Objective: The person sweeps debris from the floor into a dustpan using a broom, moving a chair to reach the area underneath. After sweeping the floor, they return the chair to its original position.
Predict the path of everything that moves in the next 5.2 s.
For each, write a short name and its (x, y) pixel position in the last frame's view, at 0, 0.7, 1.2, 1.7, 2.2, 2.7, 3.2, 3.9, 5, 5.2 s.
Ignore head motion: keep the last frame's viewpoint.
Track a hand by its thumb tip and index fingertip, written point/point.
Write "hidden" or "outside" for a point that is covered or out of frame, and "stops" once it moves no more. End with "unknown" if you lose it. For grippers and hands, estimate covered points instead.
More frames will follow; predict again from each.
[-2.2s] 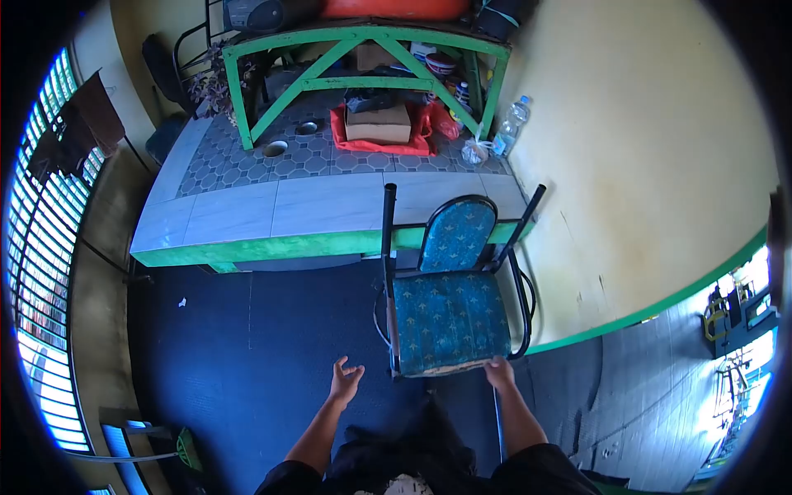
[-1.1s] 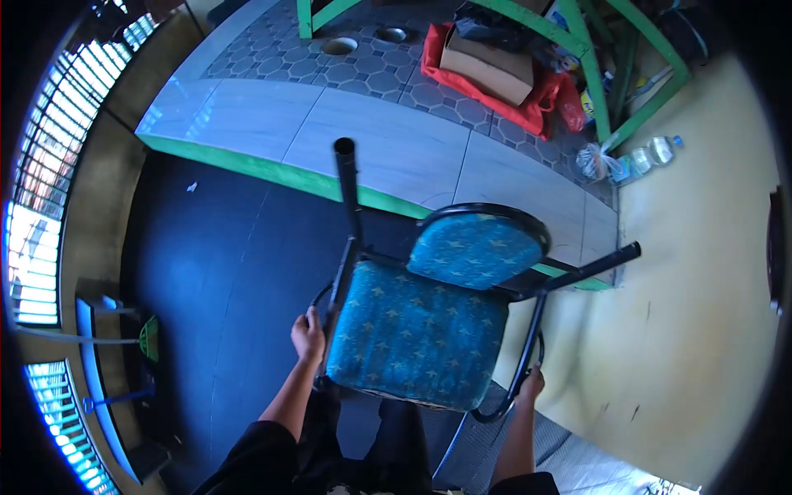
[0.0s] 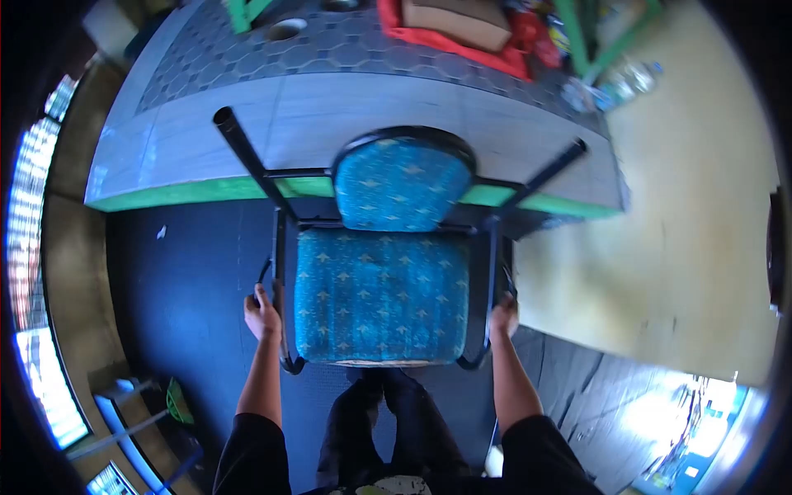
blue padded chair with black metal frame: (386, 266) (353, 332) stops
green broom with white handle: (124, 433) (124, 433) (124, 433) (124, 433) (124, 433) (117, 416) (203, 452) (285, 357) (228, 211) (213, 240)
blue long-handled dustpan: (186, 465) (186, 465) (186, 465) (186, 465) (186, 465) (194, 479) (175, 430) (173, 343) (174, 322) (188, 344)
left hand: (258, 285)/(261, 301) outside outside outside outside outside (152, 480)/(147, 472) (132, 425)/(127, 411) (152, 391)/(151, 393) (172, 404)/(172, 409)
right hand: (508, 292)/(508, 300) (366, 472)/(372, 452) (271, 482)/(271, 468) (178, 470)/(170, 458) unknown

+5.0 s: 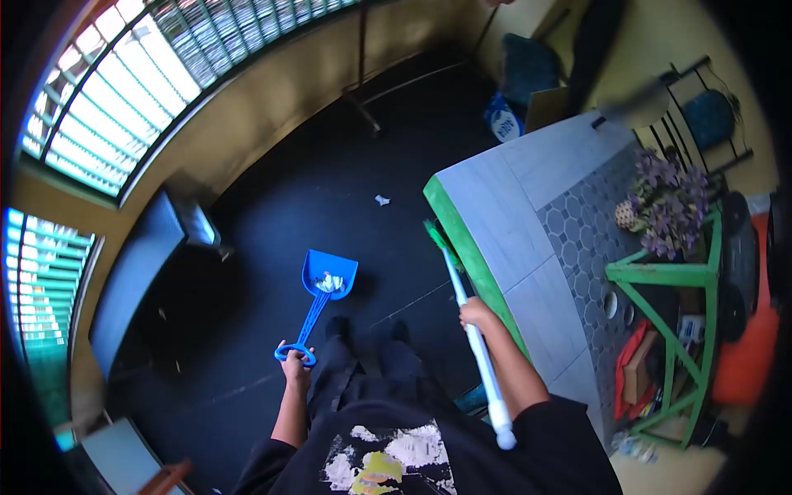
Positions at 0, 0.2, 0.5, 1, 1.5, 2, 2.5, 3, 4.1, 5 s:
green broom with white handle: (467, 309) (439, 313) (432, 327) (422, 386) (387, 314) (414, 373) (372, 307) (351, 382) (393, 200) (442, 132)
blue long-handled dustpan: (325, 285) (318, 309) (308, 340) (306, 346) (300, 341) (303, 344) (291, 360) (251, 395) (279, 323) (278, 235)
left hand: (299, 354)/(284, 341) (307, 379)/(290, 370) (299, 399)/(285, 393) (286, 412)/(273, 403) (289, 422)/(273, 410) (288, 418)/(276, 409) (280, 439)/(269, 433) (286, 485)/(277, 482) (268, 407)/(258, 402) (240, 243)/(237, 236)
right hand: (461, 313)/(458, 314) (431, 315)/(428, 319) (422, 343)/(421, 347) (443, 445)/(439, 444) (384, 342)/(385, 341) (440, 421)/(437, 414) (378, 351)/(377, 339) (363, 389)/(358, 388) (381, 213)/(373, 209) (412, 128)/(417, 125)

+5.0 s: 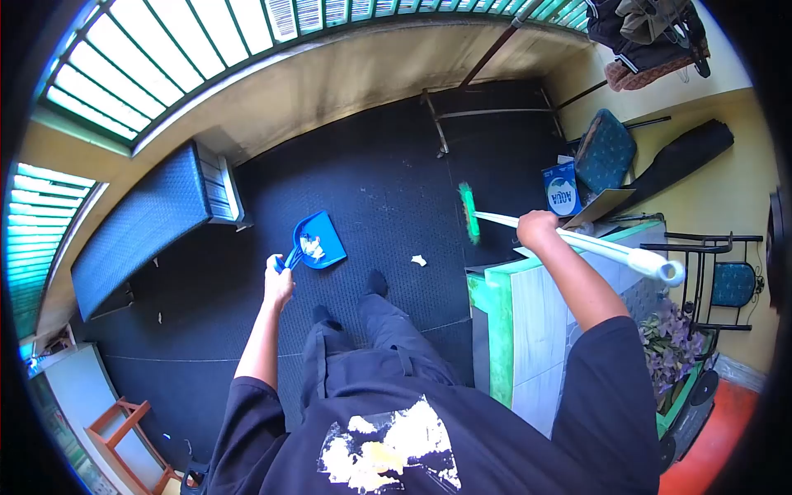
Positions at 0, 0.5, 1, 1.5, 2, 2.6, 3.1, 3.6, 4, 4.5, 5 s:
green broom with white handle: (535, 228) (473, 271) (481, 331) (410, 289) (479, 245) (379, 286) (454, 306) (362, 300) (409, 244) (317, 267) (410, 298)
blue long-handled dustpan: (313, 245) (314, 229) (308, 222) (307, 224) (302, 224) (298, 230) (291, 239) (286, 240) (270, 243) (262, 249) (254, 252)
crumpled white paper scrap: (418, 260) (412, 250) (382, 244) (331, 215) (324, 209) (315, 226) (311, 237) hidden hidden hidden hidden
left hand: (286, 272)/(282, 258) (298, 238)/(293, 225) (305, 231)/(296, 222) (300, 236)/(294, 225) (293, 239)/(286, 229) (292, 237)/(284, 227) (275, 241)/(270, 230) (282, 242)/(275, 235) (255, 256)/(249, 250) (255, 255)/(249, 252) (240, 269)/(235, 259)
right hand: (528, 237)/(530, 230) (469, 273)/(470, 276) (482, 338)/(482, 332) (411, 295)/(410, 288) (474, 251)/(478, 248) (384, 292)/(390, 282) (446, 310)/(455, 309) (363, 303)/(370, 302) (405, 246)/(413, 247) (317, 271)/(326, 265) (409, 306)/(418, 300)

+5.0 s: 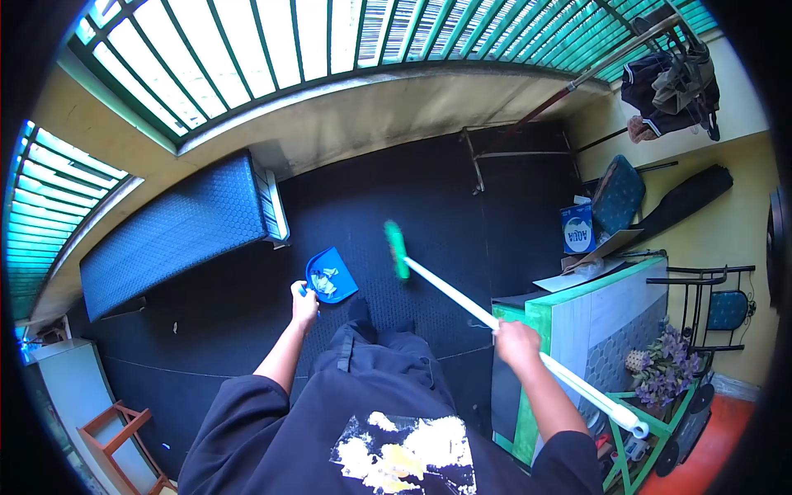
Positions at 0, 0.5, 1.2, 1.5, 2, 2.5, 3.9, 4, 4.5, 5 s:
green broom with white handle: (499, 327) (449, 336) (532, 314) (518, 314) (445, 324) (495, 326) (587, 227) (589, 219) (578, 210) (603, 201)
blue long-handled dustpan: (328, 278) (326, 276) (327, 279) (329, 275) (336, 279) (384, 261) (483, 198) (493, 198) (539, 187) (539, 187)
left hand: (313, 294)/(305, 283) (319, 291)/(312, 280) (316, 290)/(309, 278) (316, 291)/(310, 279) (314, 285)/(309, 277) (351, 259)/(343, 250) (466, 165)/(453, 152) (474, 165)/(463, 149) (536, 187)/(535, 174) (600, 223)/(604, 226)
right hand: (499, 333)/(504, 328) (448, 340)/(452, 341) (532, 319)/(535, 319) (516, 316)/(518, 317) (444, 328)/(448, 325) (501, 352)/(502, 351) (583, 230)/(581, 229) (586, 222)/(584, 220) (577, 215)/(577, 217) (615, 223)/(611, 224)

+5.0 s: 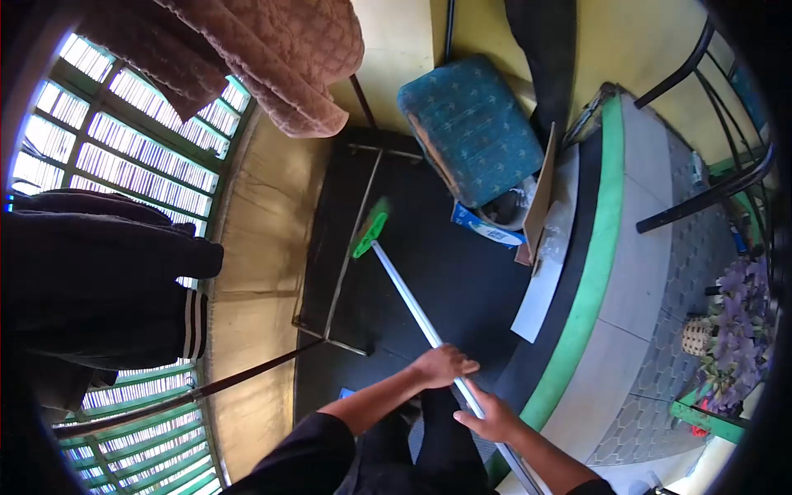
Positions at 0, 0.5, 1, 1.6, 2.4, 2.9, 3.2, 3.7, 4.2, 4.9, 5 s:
green broom with white handle: (431, 334) (392, 236) (354, 200) (363, 216) (363, 243) (356, 312) (347, 243) (348, 306) (469, 310) (448, 388) (451, 389)
left hand: (461, 373)/(475, 363) (416, 264)/(422, 255) (354, 201)/(358, 197) (363, 224)/(370, 215) (361, 248)/(365, 242) (363, 332)/(363, 329) (352, 247)/(357, 231) (343, 306)/(351, 302) (470, 325)/(468, 321) (455, 404)/(452, 401) (462, 410)/(463, 409)
right hand: (465, 413)/(472, 383) (508, 473)/(515, 448) (355, 279)/(351, 266) (372, 309)/(377, 305) (365, 303)/(368, 292) (389, 414)/(386, 413) (313, 329)/(310, 307) (318, 350)/(330, 313) (546, 487)/(543, 474) (532, 491)/(521, 489) outside

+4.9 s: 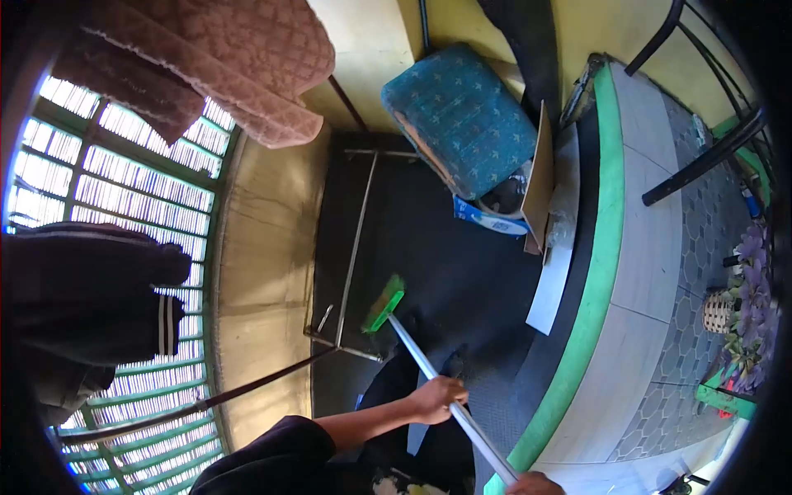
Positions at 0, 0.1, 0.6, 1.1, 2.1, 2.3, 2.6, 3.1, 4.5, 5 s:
green broom with white handle: (443, 390) (445, 391) (417, 359) (453, 404) (376, 412) (369, 388) (403, 418) (449, 399) (428, 411) (445, 433)
thin pale stick: (325, 318) (325, 318) (325, 318) (367, 371) (357, 400) stops
left hand: (458, 406)/(455, 403) (465, 412)/(465, 412) (422, 370)/(426, 366) (473, 425)/(477, 422) (387, 389)/(382, 388) (375, 374)/(371, 371) (429, 419)/(431, 417) (466, 401)/(472, 399) (442, 403)/(442, 402) (475, 439)/(471, 437)
right hand: outside outside (483, 446)/(482, 437) (560, 487)/(557, 485) outside/(435, 493) (427, 440)/(422, 442) outside (563, 475)/(570, 466) (529, 482)/(519, 481) outside

